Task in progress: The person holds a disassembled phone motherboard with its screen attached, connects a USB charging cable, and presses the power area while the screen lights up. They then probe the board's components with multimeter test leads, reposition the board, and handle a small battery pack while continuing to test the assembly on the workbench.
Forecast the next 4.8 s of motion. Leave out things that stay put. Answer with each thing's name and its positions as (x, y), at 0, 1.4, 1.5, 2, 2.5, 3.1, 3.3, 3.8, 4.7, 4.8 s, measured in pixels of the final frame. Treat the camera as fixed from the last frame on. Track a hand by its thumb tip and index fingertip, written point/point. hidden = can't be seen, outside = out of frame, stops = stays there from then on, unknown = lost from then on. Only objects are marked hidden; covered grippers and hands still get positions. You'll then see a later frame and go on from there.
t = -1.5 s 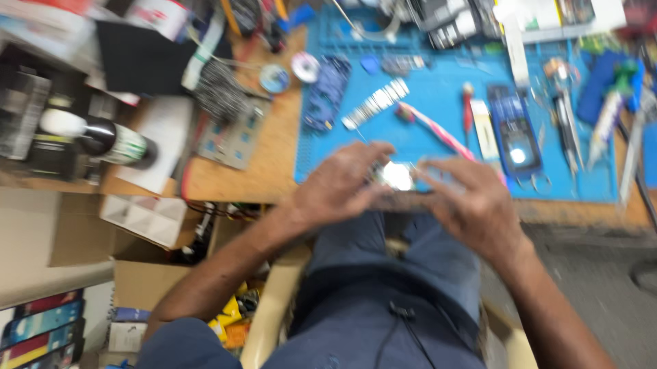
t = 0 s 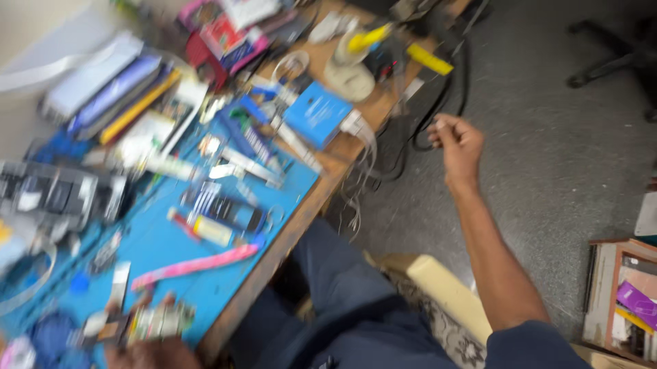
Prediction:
phone motherboard with screen: (144, 325) (144, 325) (144, 325) (148, 324) (163, 321) (147, 330) (151, 340) (248, 328) (269, 286) (273, 288)
white USB charging cable: (359, 190) (359, 190) (359, 190) (359, 190) (359, 190) (359, 190) (359, 190) (384, 197) (315, 254) (328, 258)
right hand: (443, 112)/(438, 108) (454, 121)/(453, 111) (454, 113)/(452, 103) (395, 70)/(391, 54) unknown

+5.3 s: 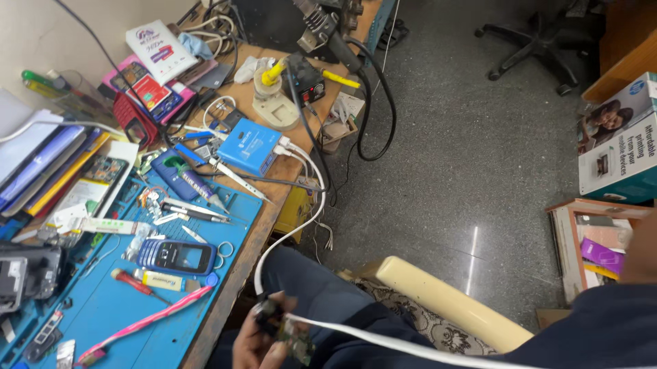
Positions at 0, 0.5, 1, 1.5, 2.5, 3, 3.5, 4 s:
phone motherboard with screen: (284, 329) (270, 334) (184, 316) (162, 338) (173, 350) outside outside outside
white USB charging cable: (323, 325) (404, 283) (376, 317) (324, 344) (322, 356) (252, 362) (266, 351) (259, 356)
blue phone front cover with keypad: (176, 255) (176, 255) (176, 255) (176, 255) (176, 255) (176, 255) (176, 255) (162, 268)
left hand: (284, 341)/(278, 299) (267, 331)/(263, 308) (168, 344)/(169, 293) (151, 365)/(141, 314) outside/(151, 328) outside outside outside
right hand: (586, 100)/(564, 95) (428, 170)/(417, 167) (293, 273)/(287, 264) (242, 293)/(237, 287) (242, 309)/(235, 300) (212, 259)/(199, 236) (194, 191)/(184, 178) (192, 257)/(157, 230)

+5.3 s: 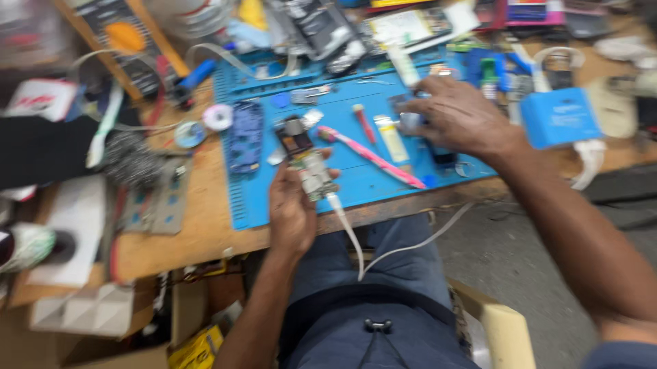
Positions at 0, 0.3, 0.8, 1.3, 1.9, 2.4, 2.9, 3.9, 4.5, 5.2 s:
phone motherboard with screen: (306, 159) (314, 156) (321, 157) (323, 158) (321, 160) (321, 162) (337, 160) (372, 157) (345, 161) (346, 170)
white USB charging cable: (382, 256) (369, 259) (376, 261) (373, 259) (356, 253) (355, 251) (357, 254) (409, 261) (392, 267) (396, 268)
small silver phone battery: (409, 113) (411, 103) (355, 137) (319, 159) (317, 166) (319, 172) (346, 171) hidden hidden hidden
left hand: (292, 169)/(308, 145) (297, 166)/(320, 143) (302, 162)/(330, 153) (301, 160)/(330, 153) (300, 162)/(329, 156) (301, 168)/(330, 157) (337, 173)/(345, 147) (366, 174)/(362, 157) (331, 173)/(328, 152) (344, 174)/(347, 145)
right hand: (415, 132)/(408, 105) (407, 121)/(408, 104) (365, 130)/(358, 107) (322, 151)/(314, 137) (323, 172)/(312, 145) (327, 177)/(317, 150) (353, 187)/(340, 152) (381, 174)/(378, 163) (368, 183)/(367, 165) (365, 192)/(366, 172)

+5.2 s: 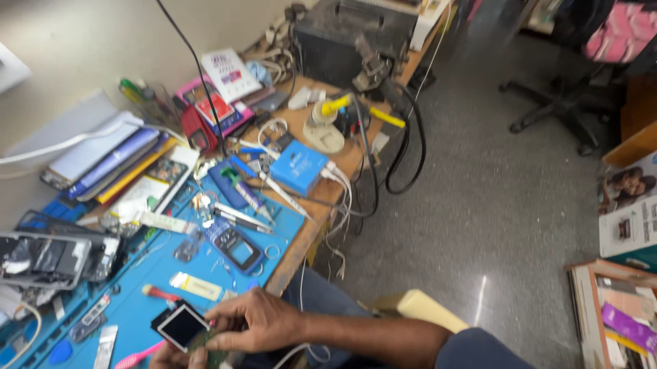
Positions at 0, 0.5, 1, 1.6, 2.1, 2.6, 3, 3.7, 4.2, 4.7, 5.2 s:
phone motherboard with screen: (194, 336) (195, 336) (196, 339) (198, 337) (198, 337) (198, 335) (206, 335) (217, 316) stops
white USB charging cable: (318, 357) (318, 358) (317, 358) (317, 358) (317, 358) (317, 359) (304, 359) outside stops
left hand: (204, 333)/(187, 306) (207, 327)/(187, 298) (205, 329)/(183, 305) (207, 329)/(189, 302) (207, 332)/(187, 311) (208, 332)/(188, 310) (213, 346)/(189, 323) (195, 332)/(191, 325) (184, 335)/(185, 339) (164, 345)/(160, 333) (220, 336)/(212, 321)
right hand: (214, 348)/(206, 326) (215, 346)/(206, 331) (215, 347)/(207, 334) (215, 345)/(208, 332) (215, 346)/(206, 332) (214, 345)/(208, 332) (219, 339)/(217, 335) (231, 324)/(221, 317) stops

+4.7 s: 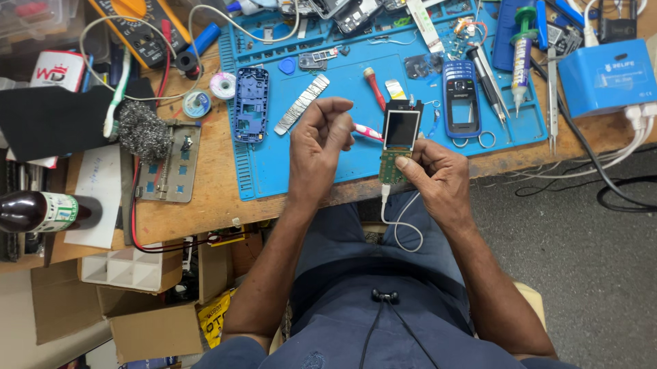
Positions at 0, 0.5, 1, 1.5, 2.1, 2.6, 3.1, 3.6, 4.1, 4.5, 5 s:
phone motherboard with screen: (398, 142) (397, 143) (398, 140) (396, 140) (406, 140) (412, 132) (392, 147) (384, 146) (385, 148) (381, 147) (368, 143)
white USB charging cable: (402, 246) (405, 246) (405, 245) (405, 246) (403, 253) (399, 191) (412, 245) (425, 245) (418, 241) (427, 243) (433, 231)
left hand: (358, 127)/(359, 115) (391, 161)/(390, 143) (392, 158)/(389, 126) (389, 159)/(388, 132) (357, 152)/(346, 104) (229, 109)/(202, 70) (280, 114)/(270, 75) (335, 96)/(336, 58) (341, 100)/(342, 61) (296, 130)/(292, 102) (292, 147)/(290, 125)
right hand: (400, 160)/(397, 148) (399, 161)/(395, 151) (399, 159)/(395, 151) (401, 159)/(397, 156) (412, 156)/(404, 146) (413, 146)/(408, 131) (397, 161)/(388, 153) (390, 160)/(400, 173) (392, 161)/(385, 156) (388, 163)/(387, 163) (379, 159)/(375, 149)

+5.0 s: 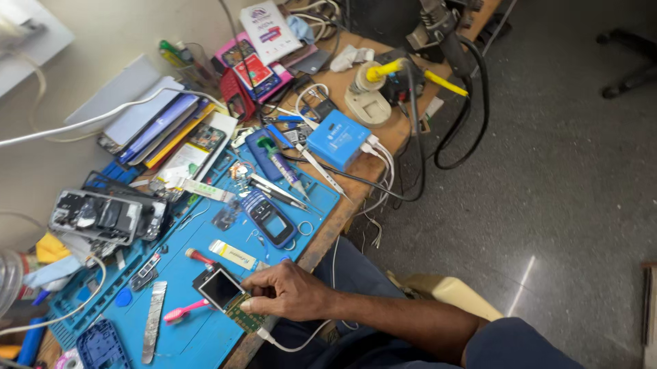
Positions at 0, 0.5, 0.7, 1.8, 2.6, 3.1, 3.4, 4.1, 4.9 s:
phone motherboard with screen: (230, 300) (233, 283) (241, 275) (228, 276) (223, 276) (221, 275) (222, 277) (228, 284) (233, 285)
white USB charging cable: (337, 318) (333, 313) (333, 336) (316, 355) (315, 350) (310, 354) (316, 349) (322, 345) (325, 343)
left hand: (194, 337)/(179, 321) (222, 341)/(196, 325) (245, 330)/(219, 306) (238, 293)/(227, 277) (232, 291)/(222, 278) (230, 292)/(220, 279) (232, 291)/(221, 279) (234, 300)/(227, 285) (240, 298)/(233, 282)
right hand: (245, 307)/(244, 296) (245, 298)/(242, 288) (259, 284)/(250, 286) (250, 278)/(240, 270) (259, 300)/(248, 296) (261, 306)/(252, 297) (259, 302)/(247, 299) (247, 295)/(238, 279) (244, 295)/(237, 269)

